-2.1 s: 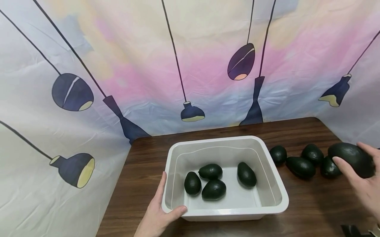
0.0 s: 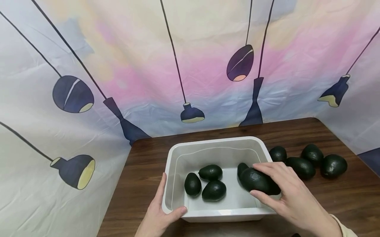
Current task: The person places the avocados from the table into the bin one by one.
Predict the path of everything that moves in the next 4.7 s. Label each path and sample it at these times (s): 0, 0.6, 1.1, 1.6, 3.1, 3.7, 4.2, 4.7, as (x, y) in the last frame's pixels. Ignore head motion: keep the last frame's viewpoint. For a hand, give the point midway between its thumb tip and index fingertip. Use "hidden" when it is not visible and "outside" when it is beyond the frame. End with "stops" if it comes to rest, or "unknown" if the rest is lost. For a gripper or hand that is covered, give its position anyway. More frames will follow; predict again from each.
dark green avocado: (259, 182) (257, 185) (236, 195) (221, 205) stops
right hand: (248, 181) (244, 184) (246, 182) (260, 172) (294, 161) (294, 165) (295, 166) (297, 162)

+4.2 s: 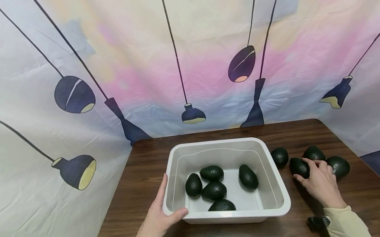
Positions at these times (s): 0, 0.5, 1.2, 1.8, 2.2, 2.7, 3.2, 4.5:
dark green avocado: (300, 168) (303, 166) (306, 153) (287, 161) (271, 174) (264, 183) (257, 202) (242, 199)
right hand: (297, 168) (298, 164) (303, 152) (286, 165) (267, 175) (257, 182) (258, 180) (340, 152)

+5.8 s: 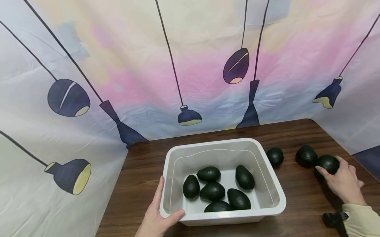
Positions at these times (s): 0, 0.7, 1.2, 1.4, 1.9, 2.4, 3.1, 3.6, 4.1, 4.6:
dark green avocado: (327, 165) (332, 164) (333, 156) (331, 151) (304, 154) (275, 171) (266, 175) (228, 179) stops
right hand: (326, 160) (334, 160) (333, 153) (330, 148) (301, 154) (270, 170) (263, 176) (271, 172) (282, 156) (275, 150)

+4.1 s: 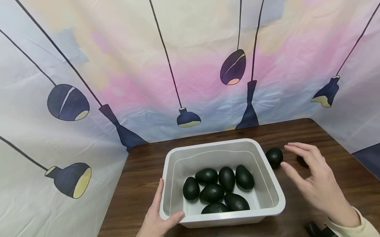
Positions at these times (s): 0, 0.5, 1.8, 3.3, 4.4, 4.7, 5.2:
dark green avocado: (274, 157) (274, 157) (273, 158) (288, 147) (263, 168) (252, 198) (252, 198)
right hand: (279, 155) (274, 150) (269, 156) (285, 153) (259, 174) (265, 169) (295, 140)

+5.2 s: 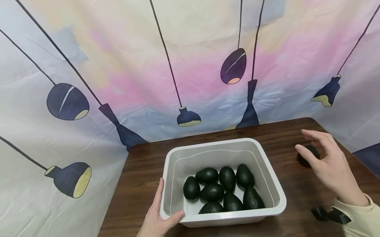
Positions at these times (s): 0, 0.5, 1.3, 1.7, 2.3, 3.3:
dark green avocado: (308, 155) (308, 154) (309, 155) (310, 152) (300, 137) (265, 145)
right hand: (296, 140) (304, 149) (306, 152) (306, 149) (298, 136) (262, 148)

